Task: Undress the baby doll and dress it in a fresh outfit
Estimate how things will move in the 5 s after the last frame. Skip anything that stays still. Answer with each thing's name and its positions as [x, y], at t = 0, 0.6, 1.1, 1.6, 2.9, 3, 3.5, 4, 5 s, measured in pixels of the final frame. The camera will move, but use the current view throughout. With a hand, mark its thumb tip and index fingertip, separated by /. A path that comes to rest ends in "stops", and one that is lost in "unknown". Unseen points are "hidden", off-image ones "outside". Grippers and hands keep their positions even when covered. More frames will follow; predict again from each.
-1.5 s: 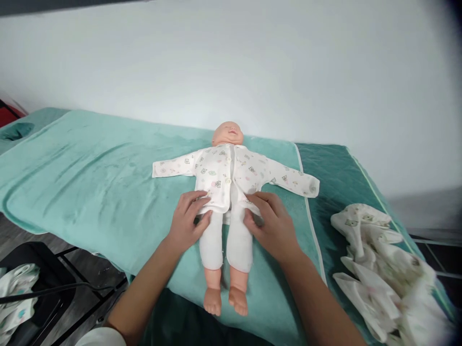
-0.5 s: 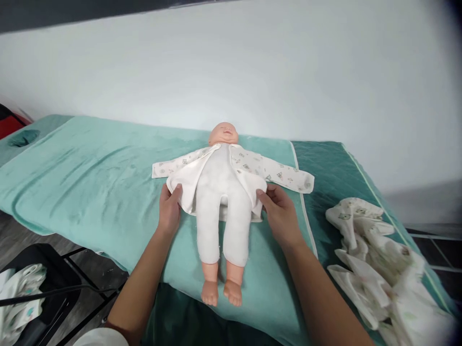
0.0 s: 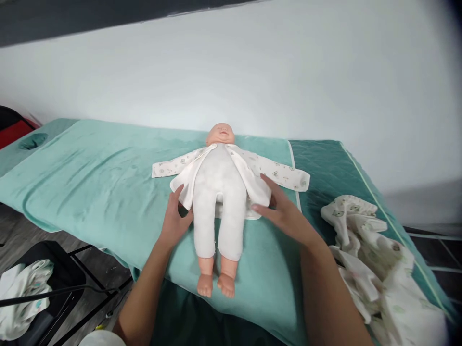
white printed baby pants: [374, 266] [374, 266] [374, 266] [372, 269] hidden hidden outside [179, 331] [214, 293]
left hand: [195, 208]/[183, 185] [180, 203]/[180, 198] [181, 210]/[180, 204] [227, 288]/[233, 271] [175, 206]/[182, 203] [188, 226]/[193, 211] unknown
right hand: [253, 205]/[260, 176] [264, 215]/[266, 196] [296, 232]/[294, 217] [335, 203]/[351, 200] unknown

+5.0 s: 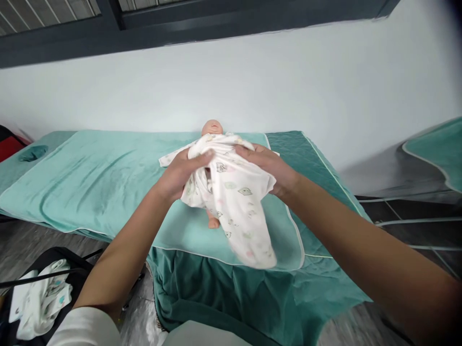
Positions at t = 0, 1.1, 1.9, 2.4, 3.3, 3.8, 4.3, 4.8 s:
white printed baby pants: [231, 189] [224, 191] [212, 199] [226, 239] [224, 188] [220, 192] [215, 192] [210, 194]
left hand: [217, 152]/[222, 154] [220, 177]/[226, 167] [223, 180]/[225, 180] [233, 224]/[230, 217] [216, 173]/[221, 167] [223, 178]/[219, 179] [222, 179]/[221, 176] [213, 175]/[210, 173]
right hand: [235, 145]/[224, 157] [230, 158]/[219, 159] [221, 192]/[214, 185] [233, 225]/[231, 224] [237, 179]/[239, 184] [242, 177]/[240, 173] [218, 172]/[228, 174] [213, 182]/[212, 180]

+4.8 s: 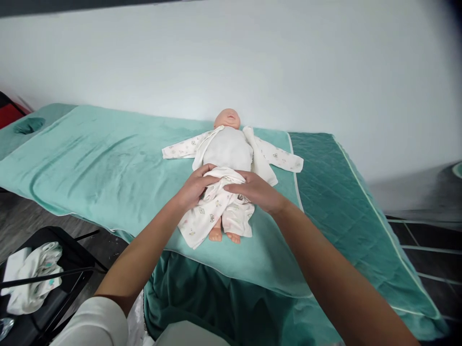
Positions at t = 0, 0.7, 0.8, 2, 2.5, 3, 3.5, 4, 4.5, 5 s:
white printed baby pants: [219, 204] [220, 206] [224, 207] [233, 239] [228, 245] [227, 238] [218, 223] [217, 218] [216, 227] [217, 221]
left hand: [224, 179]/[220, 175] [219, 180]/[219, 178] [222, 183]/[221, 182] [230, 225]/[231, 217] [211, 245]/[208, 242] [207, 229]/[205, 232] [194, 197]/[198, 191] [200, 188]/[202, 182] [206, 217]/[208, 223] [200, 208]/[201, 215]
right hand: [223, 187]/[221, 183] [222, 189]/[222, 183] [223, 187]/[227, 183] [224, 205]/[223, 205] [222, 215]/[225, 211] [224, 209]/[221, 209] [221, 202]/[221, 200] [221, 194]/[225, 196] [220, 217]/[216, 201] [225, 209]/[222, 200]

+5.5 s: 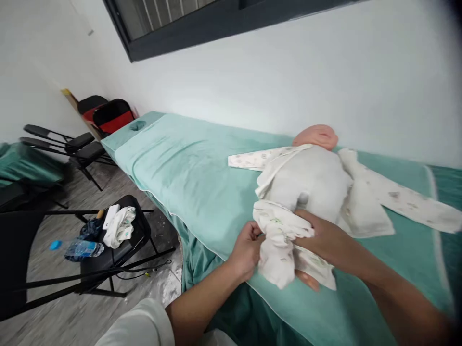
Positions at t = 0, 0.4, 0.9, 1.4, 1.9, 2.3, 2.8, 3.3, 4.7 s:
white printed baby pants: [283, 242] [286, 234] [286, 238] [285, 225] [296, 231] [294, 239] [299, 232] [300, 220] [296, 223]
left hand: [277, 238]/[267, 230] [263, 209]/[259, 209] [272, 233]/[270, 217] [261, 199]/[263, 194] [280, 188]/[282, 193] [284, 219]/[279, 218] [287, 205]/[281, 206] [283, 175]/[278, 177] [286, 162]/[277, 167]
right hand: [292, 234]/[283, 220] [291, 224]/[288, 218] [300, 228]/[294, 223] [304, 211]/[300, 209] [315, 203]/[314, 213] [299, 227]/[302, 229] [306, 199]/[310, 207] [326, 194]/[340, 212] [340, 194]/[349, 200]

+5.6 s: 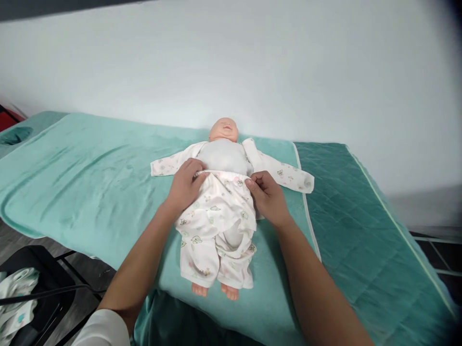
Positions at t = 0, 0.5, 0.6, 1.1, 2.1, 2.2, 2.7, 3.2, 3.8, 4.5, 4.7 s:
left hand: [208, 173]/[204, 177] [193, 161]/[189, 166] [194, 163]/[190, 166] [198, 168]/[199, 166] [204, 170]/[206, 167] [205, 170]/[207, 167] [208, 173]/[210, 168] [202, 179]/[210, 165] [203, 187]/[213, 169] [207, 174]/[211, 167] [204, 172]/[210, 169]
right hand: [247, 180]/[250, 185] [249, 184]/[256, 192] [251, 178]/[257, 187] [245, 175]/[249, 183] [244, 178]/[244, 173] [246, 178]/[247, 175] [247, 186]/[249, 184] [248, 177]/[254, 185] [241, 182]/[241, 171] [243, 174]/[237, 172] [249, 174]/[241, 174]

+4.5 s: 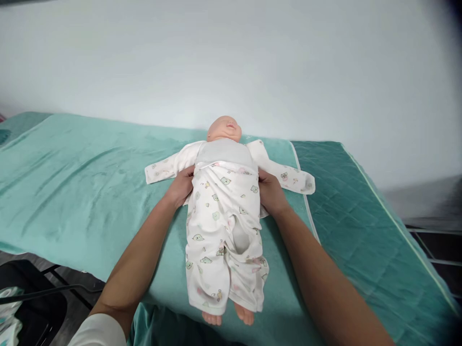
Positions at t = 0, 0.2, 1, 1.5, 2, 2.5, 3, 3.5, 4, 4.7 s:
white printed baby pants: [224, 229] [226, 226] [223, 226] [222, 221] [222, 220] [222, 221] [220, 219] [219, 218] stops
baby doll: [225, 171] [224, 171] [221, 172] [221, 172] [221, 172] [221, 172] [221, 172] [220, 172] [220, 175] [219, 185]
left hand: [206, 178]/[210, 171] [203, 176]/[208, 172] [204, 162]/[209, 159] [204, 144]/[203, 150] [193, 148]/[194, 152] [195, 162]/[197, 162] [192, 167]/[194, 163] [199, 177]/[199, 163] [192, 179]/[195, 179] [199, 301]/[203, 293]
right hand: [244, 177]/[238, 175] [249, 177]/[241, 177] [249, 168]/[244, 164] [235, 158]/[243, 168] [242, 152]/[249, 163] [244, 160]/[246, 163] [245, 173]/[242, 171] [241, 179]/[241, 177] [246, 190]/[239, 187] [236, 304]/[234, 286]

